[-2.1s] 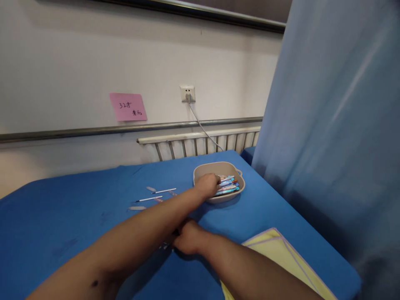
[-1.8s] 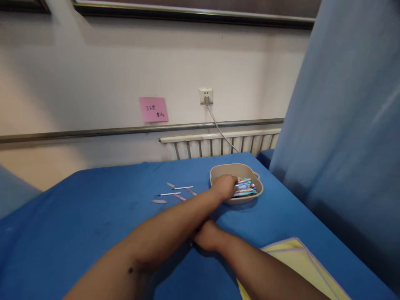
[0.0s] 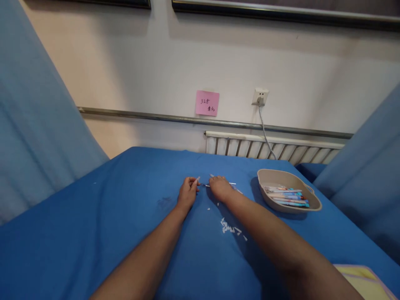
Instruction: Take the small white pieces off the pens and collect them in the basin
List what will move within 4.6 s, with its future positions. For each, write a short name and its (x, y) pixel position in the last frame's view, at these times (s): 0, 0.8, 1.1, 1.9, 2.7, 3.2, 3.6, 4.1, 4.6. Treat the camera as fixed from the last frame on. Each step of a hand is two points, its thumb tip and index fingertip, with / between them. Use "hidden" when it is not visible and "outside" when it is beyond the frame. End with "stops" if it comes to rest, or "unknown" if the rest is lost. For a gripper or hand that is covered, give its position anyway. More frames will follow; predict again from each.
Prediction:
pen with pink patterned barrel: (225, 188) (225, 188) (225, 188) (225, 188) (225, 188) (225, 188) (227, 196) (235, 191) (229, 198)
translucent pen grip: (196, 182) (217, 195) (217, 193) (218, 195) (223, 207) (214, 195) (215, 194) (218, 196) (219, 200)
white pen refill: (208, 186) (229, 197) (231, 194) (229, 195) (231, 208) (218, 185) (220, 186) (226, 193) hidden
left hand: (199, 180)/(197, 181) (220, 193)/(219, 193) (220, 192)/(217, 192) (220, 194)/(218, 194) (232, 210)/(232, 209) (216, 191)/(218, 189) (218, 192)/(218, 191) (222, 197)/(220, 196) (225, 202)/(223, 200)
right hand: (213, 185)/(211, 184) (233, 198)/(230, 198) (236, 196)/(233, 196) (236, 197)/(233, 198) (235, 198)/(226, 193) (233, 202)/(228, 194) (234, 197)/(234, 196) (244, 188)/(241, 192) (234, 199)/(233, 197)

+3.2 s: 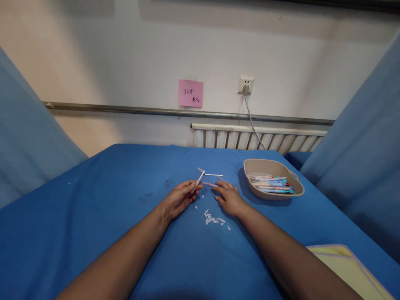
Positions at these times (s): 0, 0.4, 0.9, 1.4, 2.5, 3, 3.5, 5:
pen with pink patterned barrel: (211, 185) (211, 190) (218, 184) (212, 192) (211, 194) (212, 196) (207, 198) (211, 198)
translucent pen grip: (194, 190) (195, 188) (199, 190) (200, 194) (200, 195) stops
white pen refill: (199, 179) (201, 180) (208, 187) hidden hidden hidden hidden hidden
left hand: (197, 185)/(199, 183) (198, 186)/(199, 186) (203, 191)/(203, 190) (206, 195)/(205, 194) (206, 197)/(205, 195) (206, 196)/(205, 196) (207, 198)/(206, 197) (207, 199)/(207, 200)
right hand: (217, 195)/(212, 188) (217, 191)/(217, 190) (226, 180)/(224, 184) (217, 192)/(216, 191) (213, 195)/(214, 190) (213, 195)/(214, 189) (211, 196)/(213, 192) (214, 188)/(214, 193)

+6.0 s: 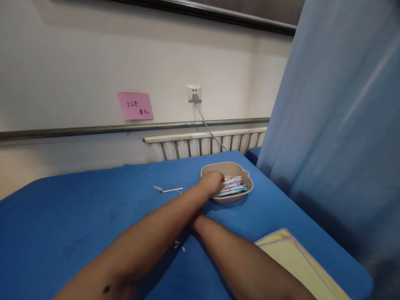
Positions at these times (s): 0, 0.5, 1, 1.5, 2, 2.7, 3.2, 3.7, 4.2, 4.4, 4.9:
pen with pale patterned barrel: (180, 193) (180, 193) (180, 193) (180, 193) (180, 193) (180, 193) (181, 203) (181, 213) (175, 209) (175, 212) (168, 223)
translucent pen grip: (157, 188) (157, 188) (152, 202) (137, 210) (140, 233) (142, 232) (148, 250) (140, 230) (140, 233) (140, 233) (143, 237)
white pen refill: (172, 190) (172, 190) (165, 203) (160, 212) (170, 218) (164, 225) (167, 240) (153, 215) (155, 220) (156, 221) hidden
left hand: (225, 186)/(224, 184) (156, 189)/(163, 182) (151, 204)/(155, 201) (143, 210)/(144, 213) (143, 227)/(145, 227) (146, 231)/(152, 229) (157, 248)/(161, 246) (145, 227)/(148, 227) (147, 230)/(149, 229) (147, 231)/(150, 230) (151, 236)/(153, 233)

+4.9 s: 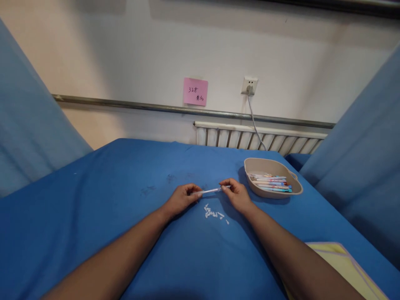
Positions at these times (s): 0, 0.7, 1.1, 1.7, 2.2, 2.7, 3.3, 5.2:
pen with pale patterned barrel: (216, 190) (214, 193) (211, 194) (208, 194) (210, 193) (241, 169) (266, 177) hidden
left hand: (204, 195)/(203, 194) (205, 195)/(205, 195) (203, 190)/(204, 193) (204, 195)/(202, 190) (205, 198)/(202, 193) (205, 196)/(204, 191) (203, 194)/(203, 192) (218, 147)/(222, 140)
right hand: (222, 187)/(220, 185) (217, 197)/(213, 194) (216, 196)/(213, 195) (217, 195)/(214, 195) (217, 195)/(214, 193) (251, 175)/(247, 173) (278, 178)/(270, 176) (320, 156)/(337, 128)

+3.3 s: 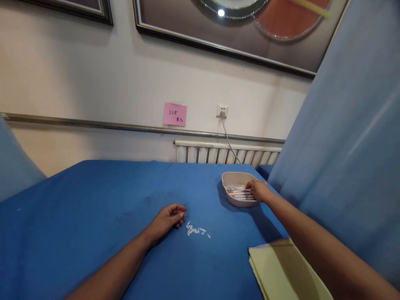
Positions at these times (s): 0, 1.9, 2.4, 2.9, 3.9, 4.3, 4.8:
left hand: (187, 214)/(186, 212) (196, 171)/(200, 165) unknown
right hand: (252, 190)/(246, 189) (256, 174)/(258, 159) unknown

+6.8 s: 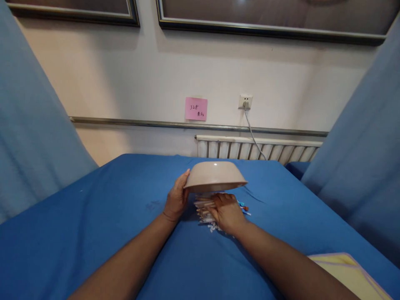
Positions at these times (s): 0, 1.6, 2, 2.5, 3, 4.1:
beige plastic basin: (216, 177) (272, 179) stops
left hand: (189, 186)/(190, 172) (208, 194)/(207, 194) (204, 185)/(203, 181) (205, 182)/(205, 190) (206, 185)/(206, 181) (201, 185)/(204, 180)
right hand: (209, 208)/(212, 201) (262, 195)/(264, 188) (219, 182)/(217, 181) (217, 186)/(217, 189) (219, 185)/(218, 187) (221, 191)/(220, 187)

